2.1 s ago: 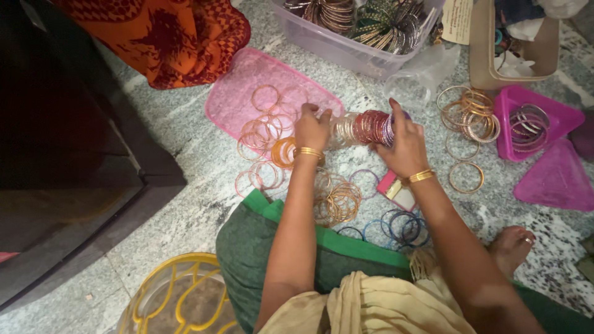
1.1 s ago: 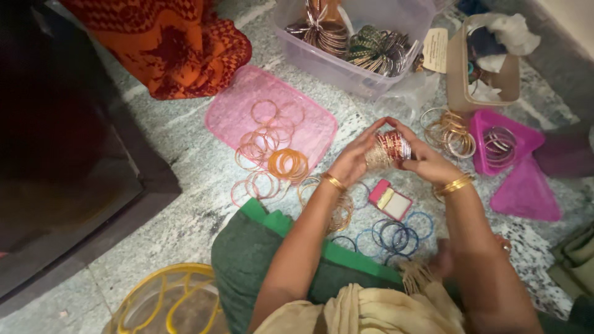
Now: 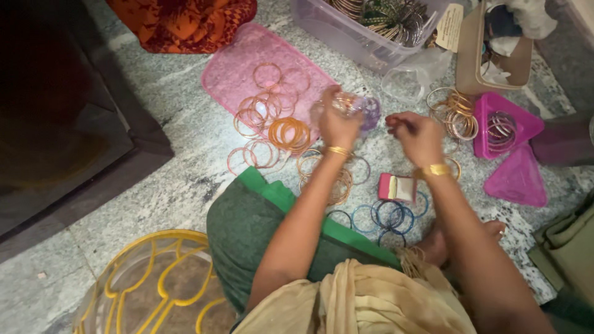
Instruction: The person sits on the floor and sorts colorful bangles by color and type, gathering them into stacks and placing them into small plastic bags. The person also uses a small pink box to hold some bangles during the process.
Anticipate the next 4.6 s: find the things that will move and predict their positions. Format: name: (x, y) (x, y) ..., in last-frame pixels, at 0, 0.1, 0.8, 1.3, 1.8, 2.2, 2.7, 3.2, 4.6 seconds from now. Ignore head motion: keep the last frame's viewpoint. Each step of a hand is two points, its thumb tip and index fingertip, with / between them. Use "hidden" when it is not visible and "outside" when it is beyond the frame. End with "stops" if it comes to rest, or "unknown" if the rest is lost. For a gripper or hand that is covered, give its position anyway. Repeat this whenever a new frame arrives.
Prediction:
stack of gold, red and purple bangles: (355, 109) (342, 103) (339, 97) (337, 101) (335, 97) (342, 97) (355, 99) (391, 120) (371, 106)
small pink box: (396, 187) (396, 187) (396, 187) (391, 183) (389, 134) (394, 135) (388, 139) stops
small clear plastic bag: (414, 77) (414, 77) (414, 77) (414, 77) (414, 77) (414, 77) (414, 77) (404, 83) (381, 94)
left hand: (360, 113)/(339, 90) (341, 105)/(319, 88) (339, 98)/(316, 84) (337, 101)/(313, 87) (333, 98)/(310, 84) (342, 98)/(319, 83) (357, 101)/(335, 82) (379, 118)/(386, 99) (378, 115)/(361, 81)
right hand: (399, 126)/(390, 119) (383, 128)/(377, 118) (407, 188)/(405, 175) (395, 198)/(389, 166) (382, 147)/(393, 120) (377, 146)/(401, 126) (410, 120)/(424, 113) (411, 97)/(421, 90) (399, 109)/(410, 91)

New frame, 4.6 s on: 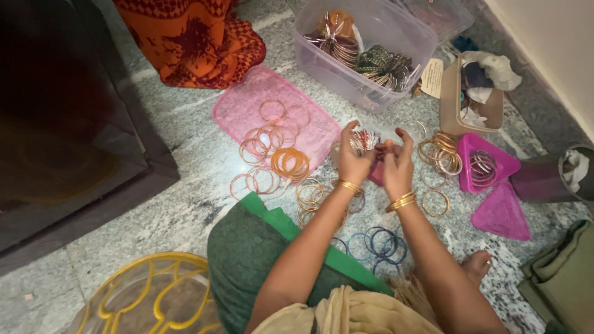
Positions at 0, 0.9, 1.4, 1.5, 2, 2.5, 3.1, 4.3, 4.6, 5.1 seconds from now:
stack of gold, red and purple bangles: (365, 142) (382, 179) (382, 169) (382, 169) (383, 166) (374, 169) (373, 170) (362, 155) (370, 143) (373, 136)
small clear plastic bag: (373, 133) (377, 146) (368, 143) (368, 142) (374, 140) (376, 138) (375, 139) (360, 119) (359, 120) (365, 122)
left hand: (372, 150)/(356, 120) (372, 182)/(399, 151) (368, 189)/(398, 147) (370, 189)/(400, 144) (373, 172)/(375, 127) (367, 175)/(361, 136) (359, 171)/(363, 145) (363, 151)/(360, 148) (366, 153)/(364, 146) (358, 156)/(358, 145)
right hand: (390, 145)/(399, 131) (412, 172)/(387, 150) (381, 178)/(382, 152) (379, 179)/(382, 152) (387, 171)/(390, 148) (381, 185)/(383, 150) (376, 180)/(379, 153) (360, 154)/(357, 140) (380, 136)/(381, 119) (394, 119)/(390, 109)

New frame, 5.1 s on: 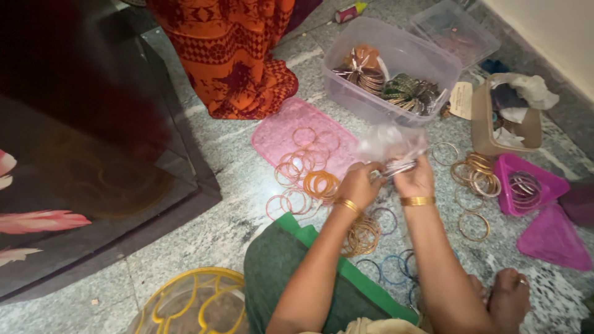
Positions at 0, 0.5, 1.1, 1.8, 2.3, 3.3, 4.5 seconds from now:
stack of gold, red and purple bangles: (399, 160) (409, 162) (396, 171) (401, 177) (404, 188) (406, 163) (401, 169)
small clear plastic bag: (390, 147) (426, 195) (400, 198) (389, 193) (385, 193) (397, 147) (398, 169)
left hand: (384, 179)/(383, 169) (364, 165)/(367, 159) (389, 180)/(385, 175) (380, 170)/(375, 191) (375, 172)/(376, 172) (383, 175)/(378, 171) (398, 193)/(396, 190)
right hand: (419, 143)/(414, 134) (436, 156)/(425, 153) (414, 172)/(410, 167) (416, 168)/(407, 163) (418, 179)/(410, 178) (435, 155)/(432, 151) (427, 147)/(403, 152)

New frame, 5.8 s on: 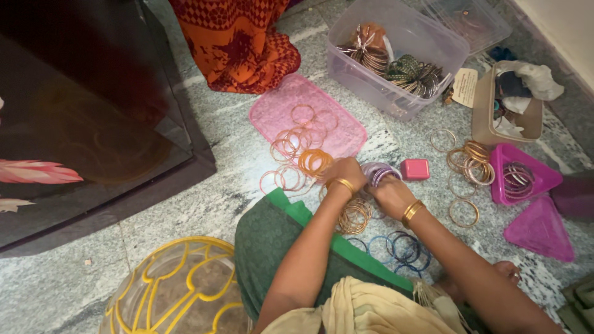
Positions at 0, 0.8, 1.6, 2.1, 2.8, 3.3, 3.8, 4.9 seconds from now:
stack of gold, red and purple bangles: (381, 174) (383, 177) (374, 167) (370, 172) (375, 171) (380, 172) (389, 177) (381, 156)
small clear plastic bag: (375, 173) (379, 176) (372, 170) (369, 170) (375, 170) (384, 169) (391, 174) (381, 157)
left hand: (360, 176)/(354, 172) (369, 165)/(365, 165) (362, 160)/(357, 160) (361, 162)/(357, 163) (363, 169)/(352, 165) (355, 160)/(350, 162) (374, 161)/(369, 156) (381, 179)/(389, 183)
right hand: (379, 198)/(367, 190) (382, 201)/(379, 195) (374, 199)/(377, 190) (369, 201)/(368, 192) (394, 172)/(395, 175) (414, 170)/(420, 169) (410, 183)/(406, 164) (396, 164)/(395, 156)

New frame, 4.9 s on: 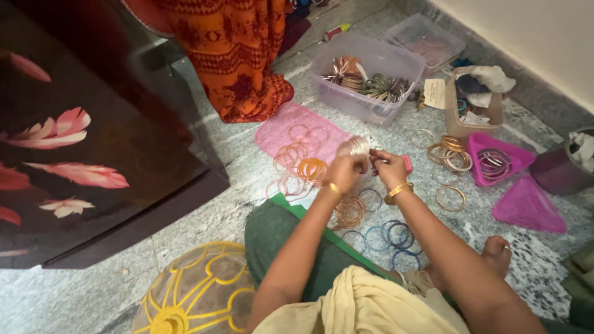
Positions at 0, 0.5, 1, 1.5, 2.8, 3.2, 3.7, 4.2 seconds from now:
stack of gold, red and purple bangles: (356, 151) (354, 168) (353, 170) (350, 166) (362, 152) (362, 153) (363, 155) (360, 160)
small clear plastic bag: (356, 152) (356, 164) (352, 168) (347, 160) (362, 149) (362, 148) (365, 151) (362, 157)
left hand: (358, 169)/(364, 171) (362, 182)/(364, 182) (363, 194)/(362, 192) (354, 172)/(354, 171) (342, 155)/(357, 139) (343, 149)/(351, 137) (350, 151)/(355, 141) (342, 141)/(340, 140)
right hand: (372, 158)/(370, 151) (376, 160)/(370, 149) (361, 167)/(359, 158) (361, 161)/(356, 155) (381, 146)/(372, 134) (383, 152)/(370, 140) (388, 162)/(383, 157) (391, 150)/(393, 146)

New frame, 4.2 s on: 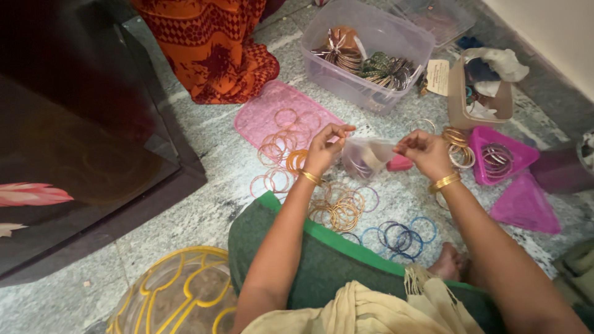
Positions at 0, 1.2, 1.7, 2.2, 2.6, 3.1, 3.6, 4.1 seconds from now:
stack of gold, red and purple bangles: (364, 161) (354, 171) (354, 172) (351, 174) (353, 166) (352, 165) (355, 163) (356, 160)
small clear plastic bag: (367, 157) (355, 169) (354, 171) (352, 171) (353, 163) (352, 162) (355, 161) (357, 157)
left hand: (345, 139)/(343, 138) (357, 149)/(361, 145) (352, 151)/(355, 147) (349, 147)/(351, 145) (348, 143)/(349, 141) (353, 144)/(358, 141) (357, 146)/(359, 142) (353, 143)/(352, 140)
right hand: (399, 148)/(401, 144) (366, 154)/(362, 147) (361, 154)/(361, 149) (361, 156)/(359, 152) (367, 151)/(364, 148) (360, 154)/(361, 150) (363, 149)/(364, 145) (369, 153)/(367, 147)

